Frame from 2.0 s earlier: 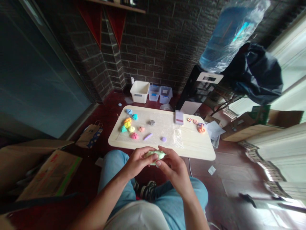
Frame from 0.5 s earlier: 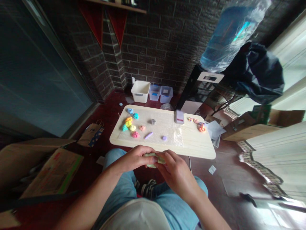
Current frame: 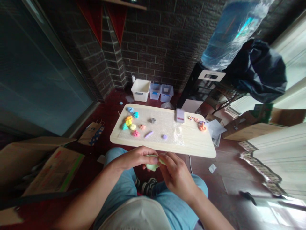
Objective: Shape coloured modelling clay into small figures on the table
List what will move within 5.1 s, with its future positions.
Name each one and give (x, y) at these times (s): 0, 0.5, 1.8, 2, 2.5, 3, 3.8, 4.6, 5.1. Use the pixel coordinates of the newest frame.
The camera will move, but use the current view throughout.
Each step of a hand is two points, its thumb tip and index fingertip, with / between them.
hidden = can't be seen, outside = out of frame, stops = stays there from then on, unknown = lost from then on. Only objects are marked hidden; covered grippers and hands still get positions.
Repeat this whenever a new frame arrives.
pale green clay lump: (152, 164) (154, 161) hidden hidden (138, 118) stops
small pale green clay piece: (162, 162) (208, 138) (185, 144) (186, 141) hidden hidden hidden hidden hidden
left hand: (160, 161)/(159, 163) (160, 159)/(157, 163) (143, 118)/(142, 115) (146, 118)/(144, 114) (157, 141)/(160, 137) (163, 143)/(167, 141) (143, 128)/(136, 145) (150, 132)/(152, 134) (139, 129)/(132, 144)
right hand: (162, 163)/(156, 159) (205, 136)/(203, 134) (183, 137)/(180, 136) (184, 136)/(182, 133) (185, 141)/(187, 154) (158, 151)/(157, 138) (172, 149)/(165, 147) (177, 149)/(168, 150) (175, 150)/(167, 152)

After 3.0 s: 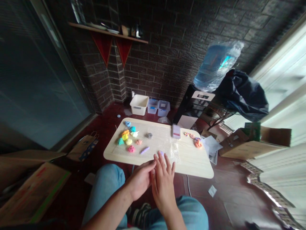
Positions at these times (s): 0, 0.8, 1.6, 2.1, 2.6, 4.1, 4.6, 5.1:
small pale green clay piece: hidden hidden hidden hidden hidden (172, 159) (170, 164) (155, 160)
left hand: (158, 161)/(162, 159) (139, 145)/(132, 163) (146, 149)/(148, 152) (135, 147)/(127, 161) (151, 156)/(159, 154) (148, 161)/(151, 157) (148, 162)/(151, 157) (156, 153)/(159, 151)
right hand: (153, 170)/(152, 155) (167, 168)/(160, 165) (171, 168)/(163, 168) (170, 169)/(162, 171) (151, 173)/(152, 156) (175, 156)/(170, 152) (172, 159)/(165, 160) (151, 165)/(153, 150)

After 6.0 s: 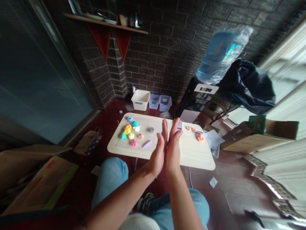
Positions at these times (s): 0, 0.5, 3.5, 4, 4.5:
small pale green clay piece: (161, 148) (164, 146) (158, 151) (160, 151) (155, 150)
left hand: (162, 131)/(170, 122) (152, 123)/(166, 117) (150, 137)/(164, 135) (150, 133)/(162, 129) (150, 135)/(163, 130)
right hand: (178, 130)/(178, 119) (177, 131)/(172, 116) (181, 126)/(175, 120) (169, 136)/(170, 124) (169, 133)/(172, 123)

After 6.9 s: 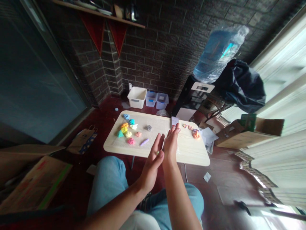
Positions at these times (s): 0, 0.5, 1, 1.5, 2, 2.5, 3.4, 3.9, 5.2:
small pale green clay piece: hidden (148, 146) (152, 135) (155, 145) (166, 150) (159, 148) (153, 151) (144, 142) (155, 149)
left hand: (160, 147)/(162, 134) (146, 132)/(150, 127) (160, 132)/(164, 128) (151, 133)/(161, 127) (153, 133)/(167, 126) (157, 133)/(168, 125) (147, 139)/(158, 140) (135, 134)/(147, 131) (148, 144)/(146, 142)
right hand: (180, 129)/(177, 121) (164, 137)/(160, 134) (157, 143)/(156, 141) (169, 138)/(168, 123) (178, 136)/(180, 123) (176, 137)/(179, 122) (184, 134)/(177, 127) (151, 151)/(151, 151) (158, 155)/(158, 152)

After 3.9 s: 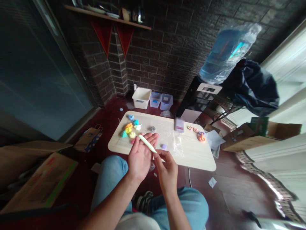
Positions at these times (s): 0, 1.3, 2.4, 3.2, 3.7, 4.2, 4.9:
small pale green clay piece: (148, 144) (159, 153) (171, 161) (150, 156) (171, 166) (166, 160) (170, 160)
left hand: (139, 135)/(151, 133) (152, 147)/(150, 144) (167, 158)/(177, 145) (143, 130)/(160, 120) (179, 169)/(180, 150) (154, 134)/(166, 125) (161, 136)/(176, 128)
right hand: (155, 153)/(154, 153) (162, 158)/(162, 156) (187, 141)/(181, 124) (162, 156)/(164, 133) (200, 134)/(190, 119) (180, 140)/(179, 123) (183, 143)/(187, 126)

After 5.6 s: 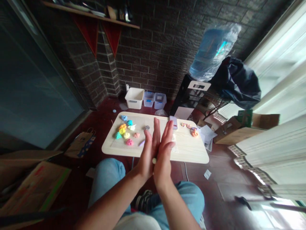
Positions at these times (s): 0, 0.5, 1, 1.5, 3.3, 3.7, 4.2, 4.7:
small pale green clay piece: (154, 161) (153, 160) (166, 165) (145, 145) (150, 155) (153, 153) (156, 150) (153, 150)
left hand: (143, 131)/(157, 122) (141, 132)/(155, 122) (182, 181)/(166, 131) (135, 125)/(145, 117) (152, 136)/(156, 126) (151, 134)/(166, 127) (154, 133)/(156, 123) (147, 139)/(159, 138)
right hand: (169, 143)/(170, 124) (171, 140)/(174, 120) (190, 127)/(186, 116) (157, 153)/(156, 147) (167, 135)/(168, 119) (167, 133)/(166, 119) (166, 133)/(166, 119) (171, 127)/(165, 123)

